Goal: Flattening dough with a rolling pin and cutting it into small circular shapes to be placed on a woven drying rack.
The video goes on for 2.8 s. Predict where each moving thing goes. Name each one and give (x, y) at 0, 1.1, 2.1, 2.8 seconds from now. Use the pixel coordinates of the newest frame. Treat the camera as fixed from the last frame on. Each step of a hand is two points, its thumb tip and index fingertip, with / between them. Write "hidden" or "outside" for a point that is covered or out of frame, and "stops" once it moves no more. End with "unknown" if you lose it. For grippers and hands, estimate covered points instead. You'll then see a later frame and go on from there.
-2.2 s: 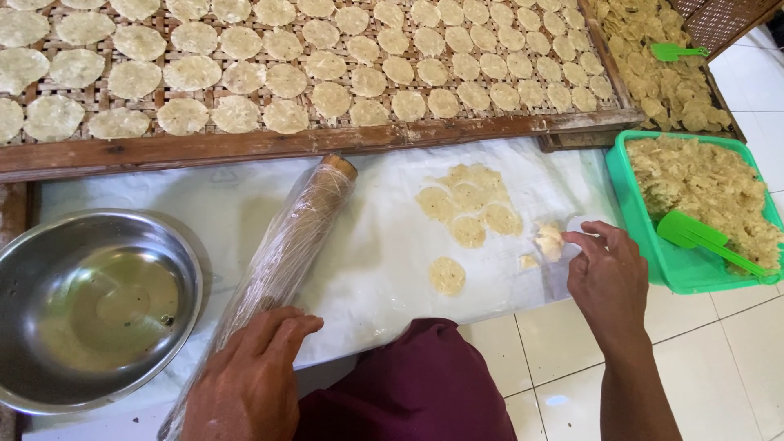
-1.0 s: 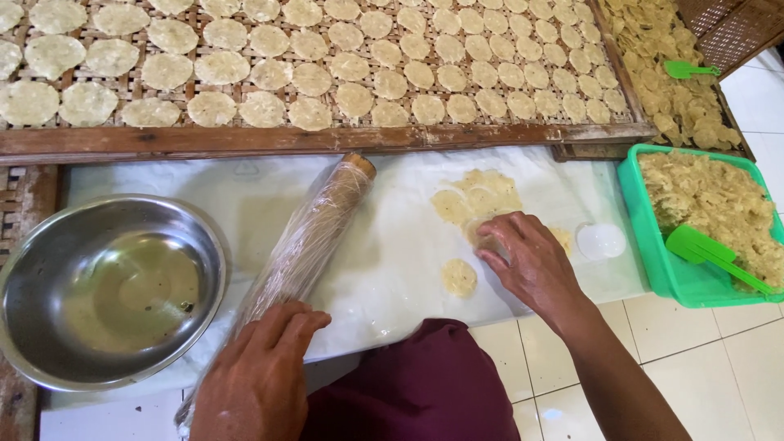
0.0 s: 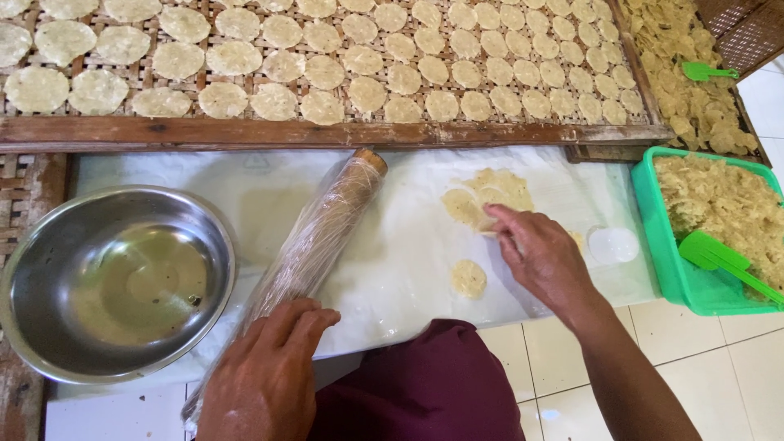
round dough disc: (492, 230) (399, 232) (233, 224) (223, 275)
left hand: (299, 357)/(326, 326) (301, 316)/(305, 241) (253, 290)/(260, 274) (214, 317)/(222, 305)
right hand: (502, 237)/(491, 205) (435, 224)/(396, 154) (260, 203)/(251, 119) (273, 242)/(244, 212)

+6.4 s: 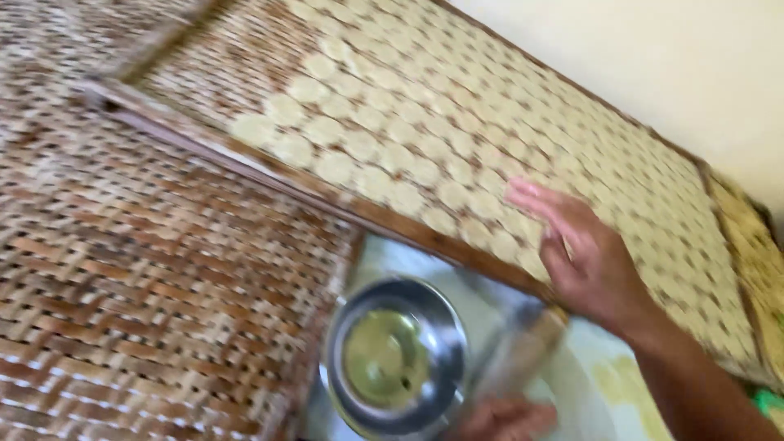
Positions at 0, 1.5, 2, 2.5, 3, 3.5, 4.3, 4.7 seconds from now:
left hand: (535, 429)/(541, 419) outside/(630, 434) outside/(615, 439) outside outside outside outside outside
right hand: (550, 246)/(512, 197) outside outside outside outside (699, 412)/(718, 341) outside/(729, 437) outside/(669, 418)

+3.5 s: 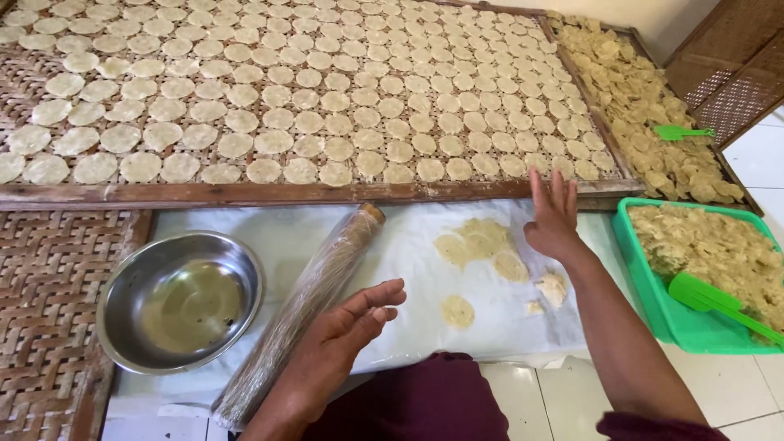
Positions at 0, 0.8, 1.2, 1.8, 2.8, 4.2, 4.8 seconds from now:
round dough disc: (511, 267) (511, 267) (511, 267) (511, 267) (511, 267) (520, 254) (535, 229)
right hand: (542, 234)/(534, 167) (562, 264)/(553, 242) (515, 273)/(507, 249) (580, 266)/(569, 242) (541, 271)/(537, 245) (537, 255)/(531, 220) (562, 228)/(552, 196)

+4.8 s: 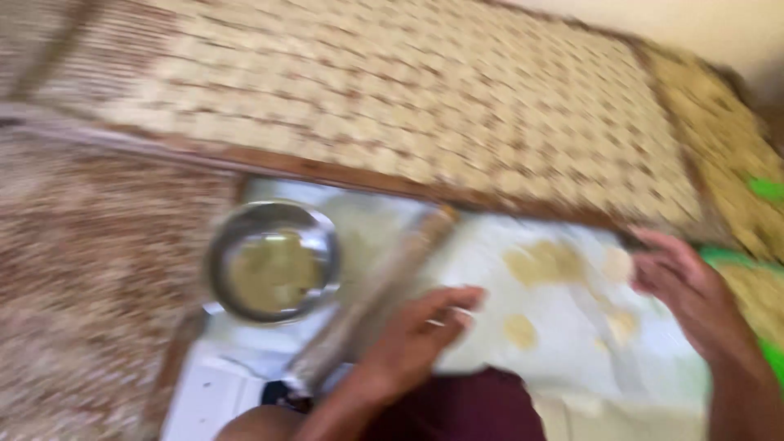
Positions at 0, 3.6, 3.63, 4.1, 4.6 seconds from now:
round dough disc: (616, 265) (85, 107) stops
right hand: (647, 270)/(638, 235) (150, 72)/(112, 60) (172, 78)/(130, 64) (564, 296)/(564, 258) (524, 367)/(521, 330)

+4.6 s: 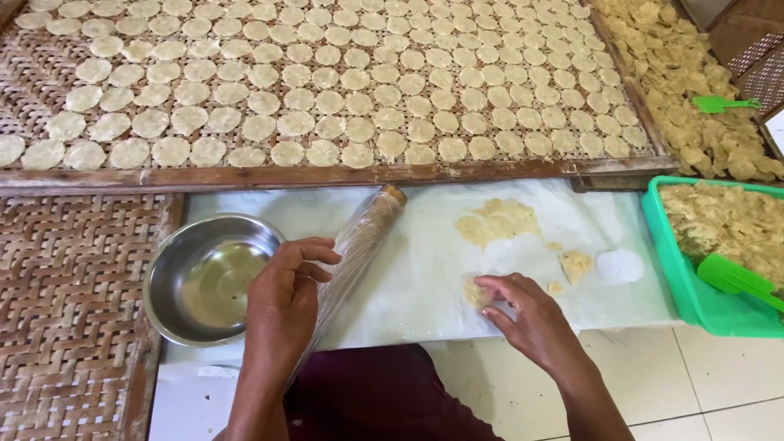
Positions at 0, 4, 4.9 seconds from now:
round dough disc: (477, 293) (17, 124) (17, 124)
left hand: (307, 284)/(332, 263) (293, 332)/(331, 311) (324, 291)/(342, 285)
right hand: (484, 314)/(477, 281) (199, 123)/(146, 92) (483, 228)/(475, 200)

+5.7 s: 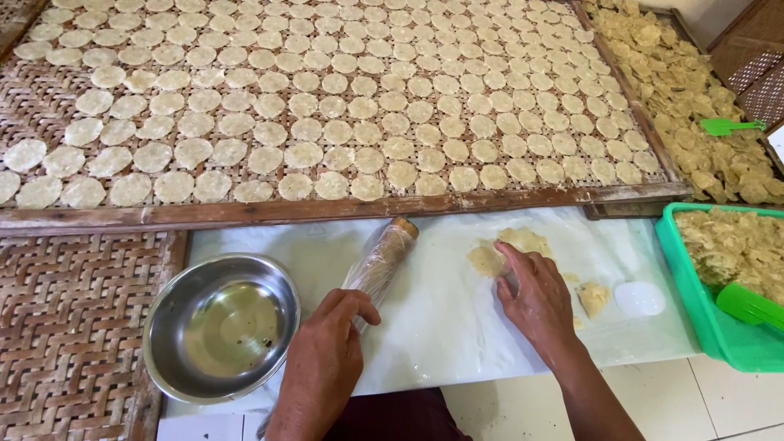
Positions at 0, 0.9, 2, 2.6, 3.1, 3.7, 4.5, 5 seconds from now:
flat dough trimming: (524, 239) (524, 239) (524, 239) (524, 239) (529, 235) (533, 231) (545, 242) (552, 250)
right hand: (503, 283)/(500, 242) (552, 298)/(536, 258) (602, 285)/(608, 251) (533, 251)/(527, 215) (499, 252)/(489, 219) (555, 229)/(553, 205) (572, 264)/(539, 237) (589, 273)/(557, 241)

